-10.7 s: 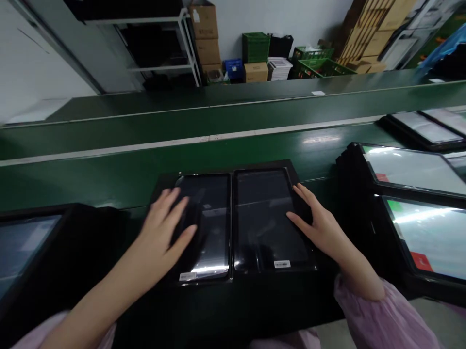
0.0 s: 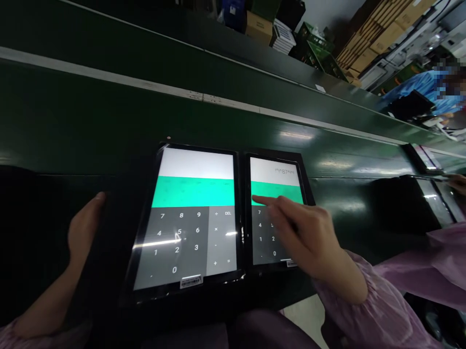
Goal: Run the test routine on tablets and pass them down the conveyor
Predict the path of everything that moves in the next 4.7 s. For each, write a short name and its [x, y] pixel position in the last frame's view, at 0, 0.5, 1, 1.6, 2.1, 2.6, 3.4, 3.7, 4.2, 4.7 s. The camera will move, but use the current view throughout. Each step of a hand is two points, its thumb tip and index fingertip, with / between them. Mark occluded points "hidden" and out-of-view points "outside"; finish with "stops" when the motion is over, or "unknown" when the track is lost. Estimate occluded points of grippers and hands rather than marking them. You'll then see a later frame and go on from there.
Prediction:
right hand: [271, 206]/[261, 220] [223, 194]/[226, 210] [215, 202]/[211, 210] [222, 199]/[216, 200] [219, 204]/[213, 194] [278, 183]/[275, 198] [319, 207]/[297, 207] [291, 212]/[270, 209] [289, 204]/[281, 216] [290, 182]/[281, 190]

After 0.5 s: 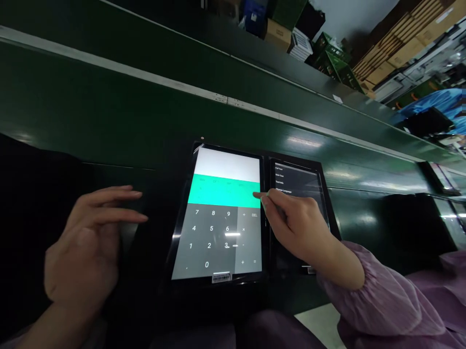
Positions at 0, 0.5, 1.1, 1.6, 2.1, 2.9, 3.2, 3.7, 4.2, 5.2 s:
right hand: [261, 198]/[258, 214] [258, 206]/[246, 213] [262, 203]/[249, 203] [257, 208]/[245, 197] [310, 193]/[302, 207] [351, 219]/[325, 217] [323, 222]/[300, 216] [323, 214]/[309, 224] [321, 192]/[307, 198] [325, 197]/[309, 211]

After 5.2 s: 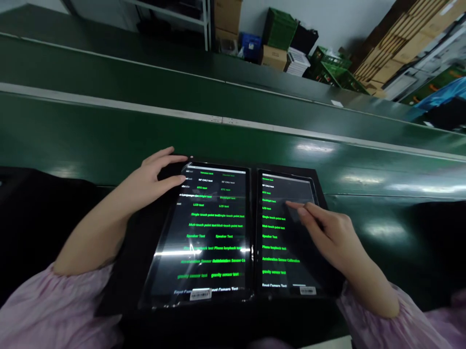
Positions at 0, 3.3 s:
left hand: [185, 172]/[186, 158] [300, 335]/[286, 273]
right hand: [300, 206]/[293, 221] [292, 291]/[290, 274]

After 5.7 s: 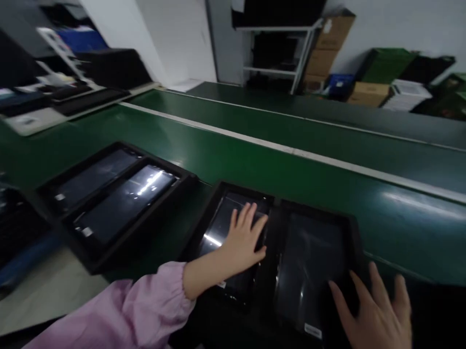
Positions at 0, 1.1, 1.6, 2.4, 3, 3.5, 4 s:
left hand: [263, 245]/[267, 219] [277, 202]/[277, 185] [223, 212]/[217, 189] [238, 231]/[226, 195] [231, 211]/[222, 193] [224, 272]/[221, 212] [234, 246]/[211, 199]

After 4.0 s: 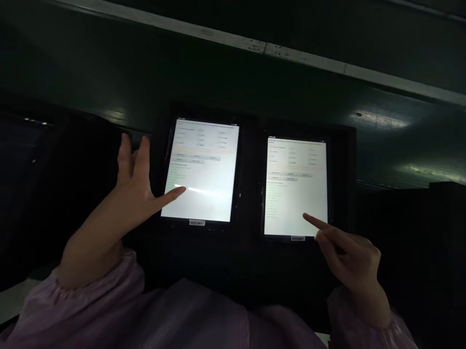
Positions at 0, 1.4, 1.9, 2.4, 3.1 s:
left hand: [188, 190]/[138, 138] [162, 207]/[140, 150] unknown
right hand: [318, 226]/[309, 239] [308, 233]/[304, 252] [301, 245]/[303, 266] [283, 244]/[282, 260] [287, 240]/[283, 258]

